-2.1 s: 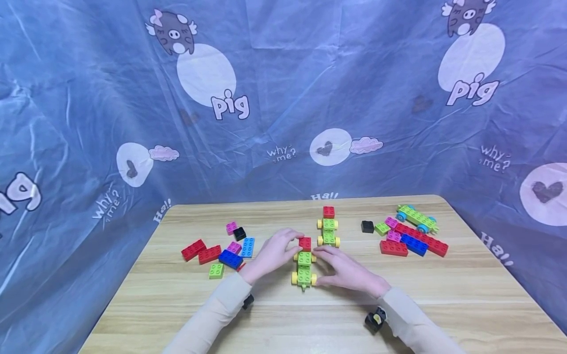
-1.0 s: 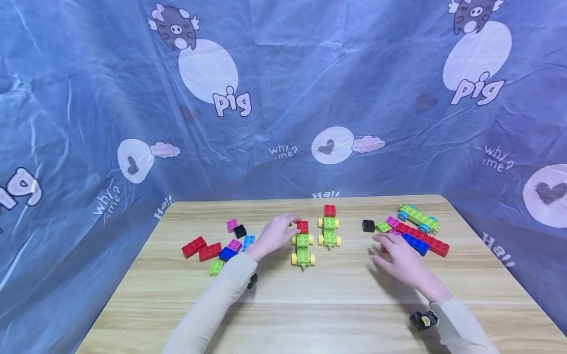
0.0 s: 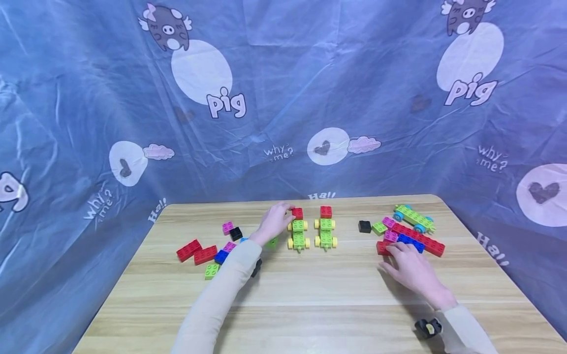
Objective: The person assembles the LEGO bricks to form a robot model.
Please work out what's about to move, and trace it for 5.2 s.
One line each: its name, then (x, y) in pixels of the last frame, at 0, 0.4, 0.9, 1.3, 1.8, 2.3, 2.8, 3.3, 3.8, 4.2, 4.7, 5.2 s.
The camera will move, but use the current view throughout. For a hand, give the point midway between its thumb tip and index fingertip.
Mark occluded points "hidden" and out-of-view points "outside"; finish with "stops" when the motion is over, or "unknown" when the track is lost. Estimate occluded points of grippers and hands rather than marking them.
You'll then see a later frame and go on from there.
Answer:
light blue flat plate: hidden hidden hidden hidden hidden (246, 242) (250, 245) (251, 253) (259, 257) (267, 262) (273, 266) (285, 270)
red rectangular brick: (386, 248) (383, 252) (377, 255) (371, 256) (367, 257) (366, 256) (366, 257) (366, 258) (366, 257) (366, 262) (365, 263) (357, 265)
left hand: (301, 213) (300, 211) (293, 215) (283, 227) (270, 243) (255, 250) (260, 253) (257, 249) (261, 257) (267, 266) (273, 266) (285, 275)
right hand: (391, 260) (388, 263) (382, 266) (377, 267) (373, 268) (372, 268) (372, 268) (374, 265) (375, 266) (375, 268) (375, 267) (368, 267)

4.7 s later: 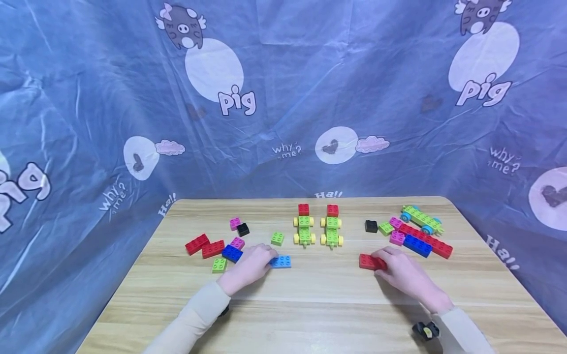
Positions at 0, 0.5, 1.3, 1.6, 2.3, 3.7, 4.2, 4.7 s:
light blue flat plate: (280, 262) (292, 267) (298, 266) (305, 266) (314, 264) stops
red rectangular brick: (371, 262) (363, 264) (358, 262) (354, 263) (347, 262) (334, 258) stops
left hand: (280, 263) (291, 271) (295, 269) (301, 269) (311, 266) (317, 266) stops
right hand: (381, 267) (374, 266) (366, 266) (361, 266) (354, 265) (342, 262) (338, 262) (335, 262)

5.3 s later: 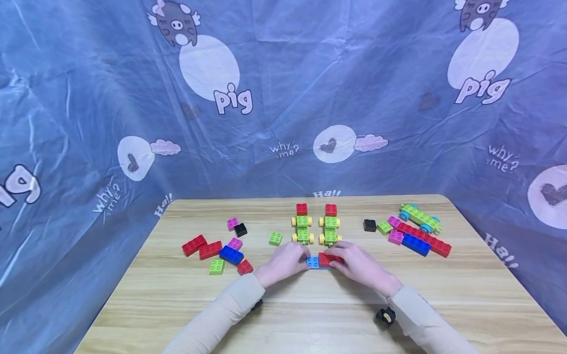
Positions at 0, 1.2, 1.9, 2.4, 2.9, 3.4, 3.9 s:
left hand: (316, 266) (315, 266) (315, 265) (276, 246) (218, 236) (195, 248) (194, 248)
right hand: (332, 261) (335, 262) (345, 263) stops

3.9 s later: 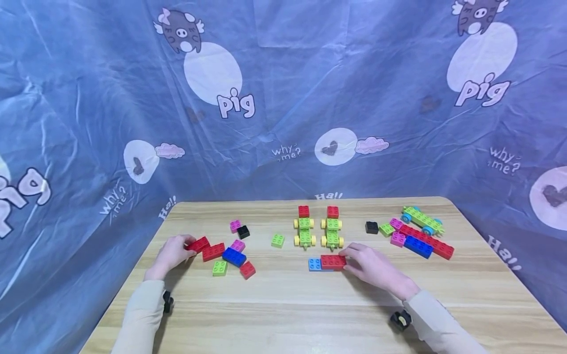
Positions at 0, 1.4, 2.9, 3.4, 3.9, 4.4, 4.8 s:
red rectangular brick: (198, 245) (244, 241) (301, 256) (307, 258) stops
left hand: (198, 250) (246, 244) (304, 258) (311, 260) (314, 263) stops

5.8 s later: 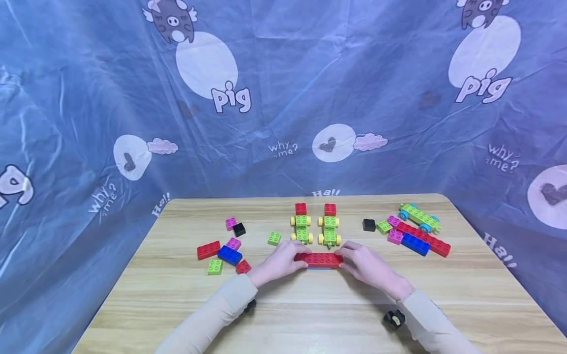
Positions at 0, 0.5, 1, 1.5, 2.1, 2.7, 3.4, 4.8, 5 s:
light blue flat plate: (319, 267) (319, 267) (319, 267) (318, 269) (319, 269) (323, 269) (333, 248) (320, 209) (317, 209)
red rectangular brick: (330, 260) (330, 260) (332, 259) (330, 260) (330, 260) (335, 258) (345, 239) (332, 202) (330, 202)
red rectangular brick: (307, 259) (308, 259) (307, 259) (306, 259) (305, 260) (310, 259) (320, 237) (310, 201) (308, 201)
left hand: (317, 261) (318, 262) (317, 262) (310, 262) (305, 262) (299, 228) (301, 208) stops
right hand: (343, 263) (342, 263) (340, 263) (333, 263) (333, 264) (338, 261) (348, 241) (338, 202) (334, 202)

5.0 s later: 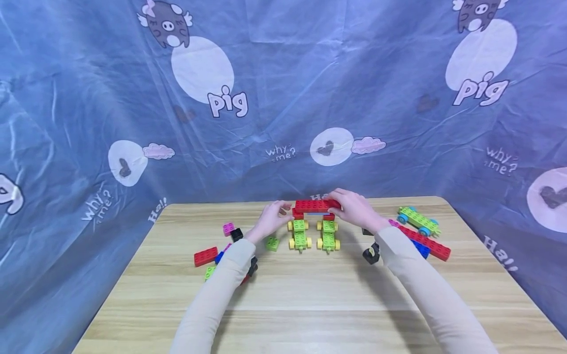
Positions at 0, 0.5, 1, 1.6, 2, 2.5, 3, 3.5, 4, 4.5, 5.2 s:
green wheeled base with red brick: (299, 230) (298, 230) (294, 231) (292, 231) (292, 231) (294, 230) (295, 230) (299, 234) (300, 236) (300, 240) (300, 243)
green wheeled base with red brick: (329, 231) (329, 231) (329, 231) (329, 231) (329, 231) (328, 230) (329, 231) (333, 235) (334, 237) (335, 241) (336, 244)
light blue flat plate: (315, 213) (312, 213) (311, 214) (309, 215) (309, 216) (311, 215) (312, 216) (316, 220) (317, 222) (317, 226) (318, 229)
red rectangular brick: (329, 206) (324, 205) (323, 207) (321, 208) (321, 208) (322, 208) (325, 208) (328, 211) (328, 214) (330, 217) (330, 220)
red rectangular brick: (307, 206) (302, 206) (301, 207) (299, 207) (299, 208) (300, 208) (302, 208) (305, 211) (304, 214) (306, 217) (306, 220)
right hand: (333, 206) (327, 206) (326, 208) (324, 208) (325, 208) (327, 208) (329, 208) (332, 210) (336, 212) (338, 217) (338, 221)

